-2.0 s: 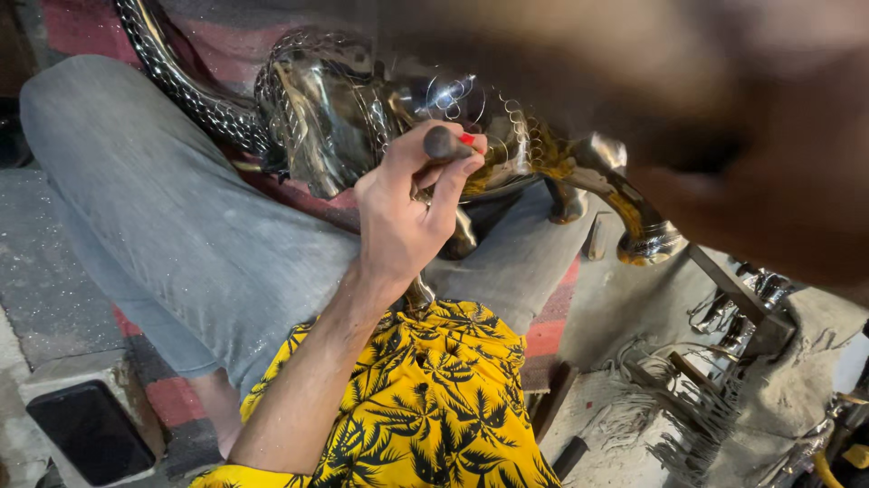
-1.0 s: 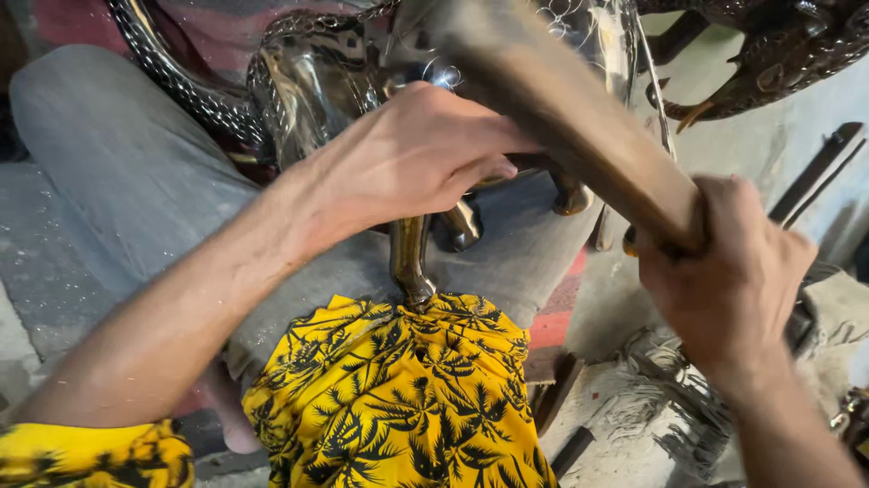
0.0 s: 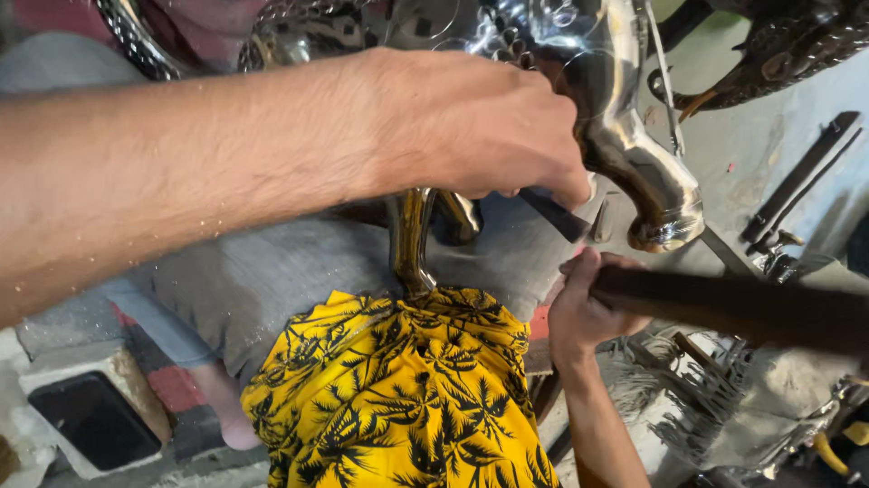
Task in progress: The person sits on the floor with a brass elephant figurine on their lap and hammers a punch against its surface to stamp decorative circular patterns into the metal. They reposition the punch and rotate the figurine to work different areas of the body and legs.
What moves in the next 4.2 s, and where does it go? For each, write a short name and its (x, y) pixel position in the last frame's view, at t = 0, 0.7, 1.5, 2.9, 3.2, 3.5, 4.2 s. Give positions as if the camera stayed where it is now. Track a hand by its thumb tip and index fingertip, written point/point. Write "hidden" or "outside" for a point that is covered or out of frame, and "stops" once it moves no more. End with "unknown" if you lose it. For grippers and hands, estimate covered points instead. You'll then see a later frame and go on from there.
dark wooden mallet stick: (733, 306) (699, 277) (725, 297) (604, 220) (649, 182) outside (808, 157)
small dark metal punch: (550, 213) (550, 174) (552, 190) (537, 242) (504, 242) (587, 236) (535, 301)
left hand: (503, 173)/(556, 193) (494, 151)/(573, 166) (500, 141)/(583, 186) (180, 434)/(136, 380) (227, 461)/(192, 442) (251, 419)/(227, 407) (452, 377)/(440, 345)
right hand: (581, 241)/(602, 252) (567, 237)/(580, 245) (590, 258)/(605, 267) (573, 208)/(561, 198) (563, 207)/(624, 164) (648, 201)/(709, 176) (566, 280)/(608, 254)

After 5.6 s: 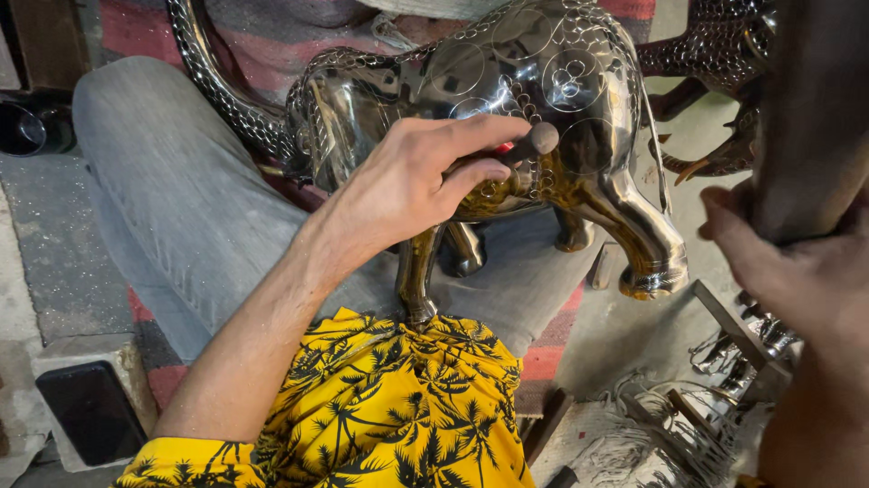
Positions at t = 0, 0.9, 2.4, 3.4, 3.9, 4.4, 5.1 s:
dark wooden mallet stick: (815, 115) (630, 64) (740, 304) (675, 407) (710, 321) (830, 222) (548, 115)
small dark metal punch: (527, 146) (494, 146) (555, 221) (522, 252) (670, 180) (506, 116) (475, 175)
left hand: (502, 172)/(521, 124) (485, 174)/(484, 135) (522, 207)/(581, 209) (498, 217)/(511, 237) (606, 147)/(688, 159) (508, 148)/(506, 92) (512, 159)/(507, 129)
right hand: (713, 203)/(727, 217) (655, 155)/(681, 111) (611, 278)/(631, 292) (566, 283)/(592, 291) (569, 289)/(587, 293) (731, 256)/(774, 214) (688, 122)/(678, 61)

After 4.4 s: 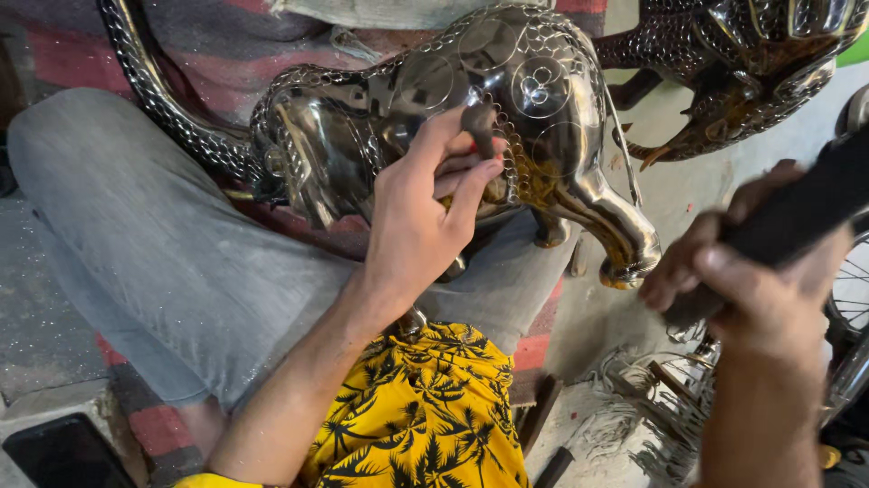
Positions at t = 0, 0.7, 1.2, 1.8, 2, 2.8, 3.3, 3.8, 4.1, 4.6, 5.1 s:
dark wooden mallet stick: (794, 217) (522, 129) (620, 64) (603, 135) (609, 157) (720, 279) (702, 313) (688, 244) (723, 297) (670, 272) (568, 290)
small dark metal punch: (482, 133) (456, 191) (534, 137) (564, 165) (572, 176) (565, 224) (556, 235) (583, 204) (578, 218) (672, 208) (136, 149)
left hand: (487, 164)/(480, 110) (491, 172)/(483, 144) (522, 169)/(521, 120) (540, 186)/(583, 143) (541, 190)/(602, 157) (514, 197)/(578, 214) (508, 208)/(573, 221) (526, 194)/(595, 191) (526, 202)/(603, 215) (563, 158)/(620, 164) (141, 145)/(145, 128)
right hand: (708, 254)/(743, 211) (657, 126)/(643, 71) (700, 153)/(708, 108) (654, 227)/(690, 206) (645, 252)/(672, 252) (565, 296)/(601, 298) (559, 291)/(594, 293) (578, 300)/(603, 284) (599, 311)/(618, 301) (571, 320)/(599, 310) (561, 288)/(562, 288)

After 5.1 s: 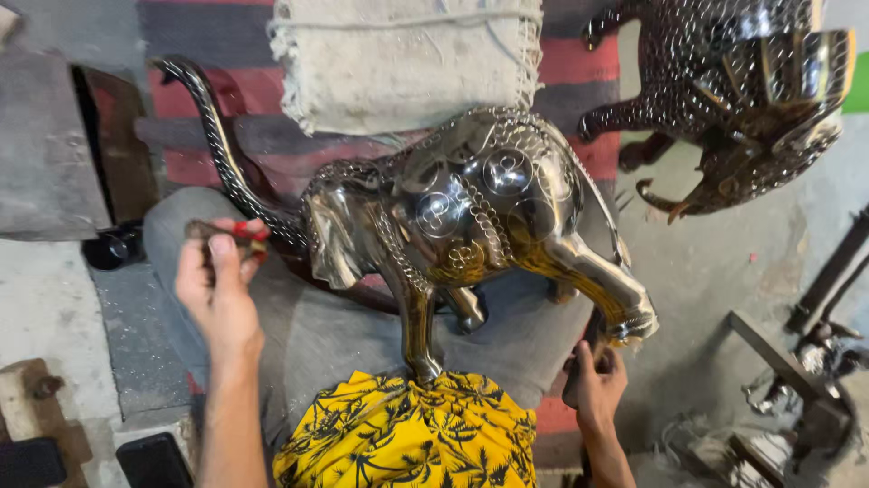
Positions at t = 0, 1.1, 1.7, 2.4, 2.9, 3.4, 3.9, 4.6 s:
shiny brass elephant figurine with raised trunk: (441, 210) (447, 214) (446, 225) (423, 320) (421, 294) (402, 294) (358, 319) (347, 309)
dark wooden mallet stick: (592, 346) hidden hidden (583, 277) stops
small dark metal punch: (221, 236) hidden hidden hidden hidden hidden (336, 400) (283, 398)
left hand: (224, 234)/(228, 221) (210, 101)/(225, 109) (152, 88)/(179, 108) outside outside unknown
right hand: (586, 343)/(590, 344) (589, 272)/(574, 243) (599, 311)/(589, 273) (549, 368)/(517, 343) (488, 369)/(442, 361) (471, 386)/(418, 388) (402, 423)/(347, 417) (436, 460)/(406, 448)

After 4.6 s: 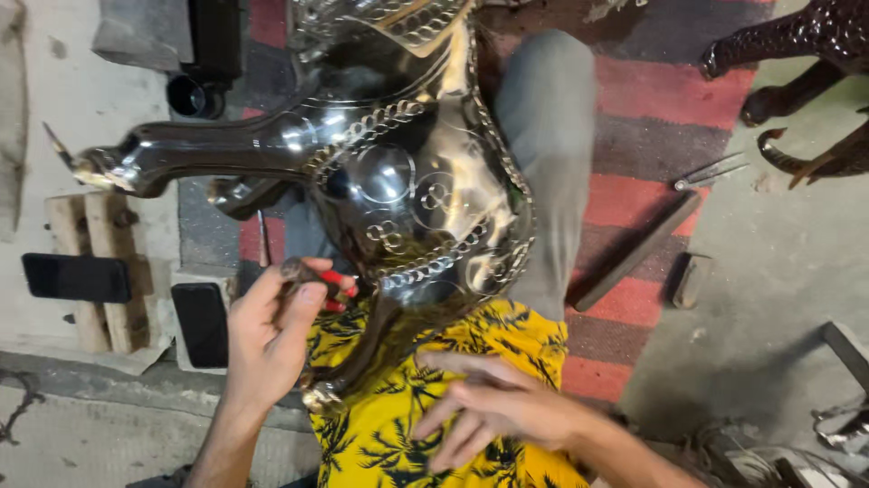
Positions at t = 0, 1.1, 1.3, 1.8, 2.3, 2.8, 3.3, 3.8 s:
dark wooden mallet stick: (635, 251) (710, 262) (707, 299) (712, 317) (624, 281) (535, 244) (748, 224) (748, 331)
small dark metal punch: (312, 277) (503, 303) (520, 315) (518, 323) (428, 302) (416, 303) (495, 302) (524, 259)
left hand: (314, 287)/(326, 266) (477, 314)/(520, 277) (461, 308)/(527, 298) (452, 310)/(531, 308) (444, 305)/(432, 278) (440, 303)/(422, 285) (474, 316)/(503, 283) (501, 291)/(540, 242)
right hand: (466, 384)/(432, 367) (651, 285)/(684, 266) (638, 280)/(675, 270) (632, 304)/(653, 295) (620, 207)/(619, 181) (634, 224)/(627, 193) (630, 282)/(647, 281) (616, 301)/(642, 301)

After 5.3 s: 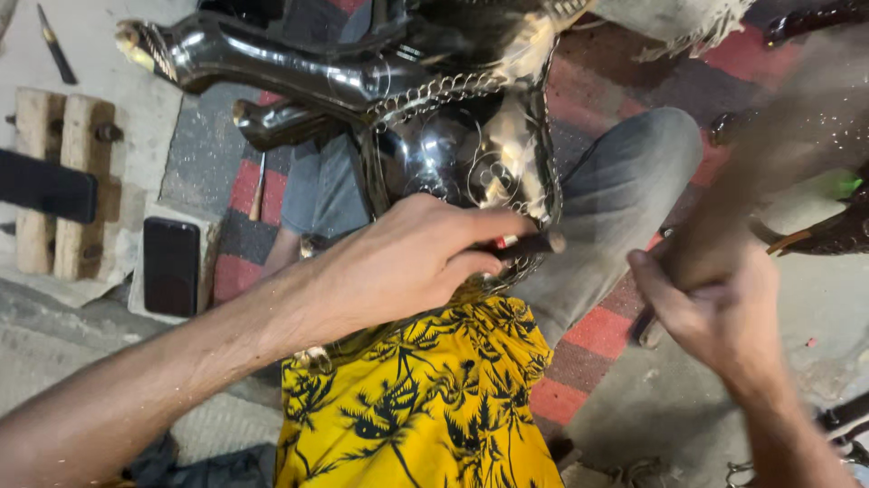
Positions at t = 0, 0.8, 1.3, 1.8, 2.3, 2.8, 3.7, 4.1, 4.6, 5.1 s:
dark wooden mallet stick: (754, 176) (467, 127) (537, 65) (409, 87) (469, 99) (581, 222) (680, 316) (714, 334) (709, 315) (715, 326)
small dark metal punch: (530, 245) (445, 242) (439, 246) (431, 245) (465, 235) (494, 257) (547, 295) (539, 265) (547, 300) (540, 297)
left hand: (499, 266)/(530, 232) (459, 269)/(447, 240) (457, 267)/(441, 234) (458, 263)/(434, 235) (477, 262)/(468, 231) (498, 271)/(508, 239) (511, 296)/(556, 279) (518, 287)/(567, 247) (506, 301)/(560, 284) (491, 286)/(546, 282)
right hand: (639, 264)/(658, 250) (634, 206)/(624, 141) (612, 179)/(629, 117) (627, 184)/(603, 93) (645, 188)/(642, 132) (678, 253)/(693, 217) (612, 316)/(637, 307) (598, 312)/(616, 312) (629, 310)/(643, 318) (612, 321)/(635, 322)

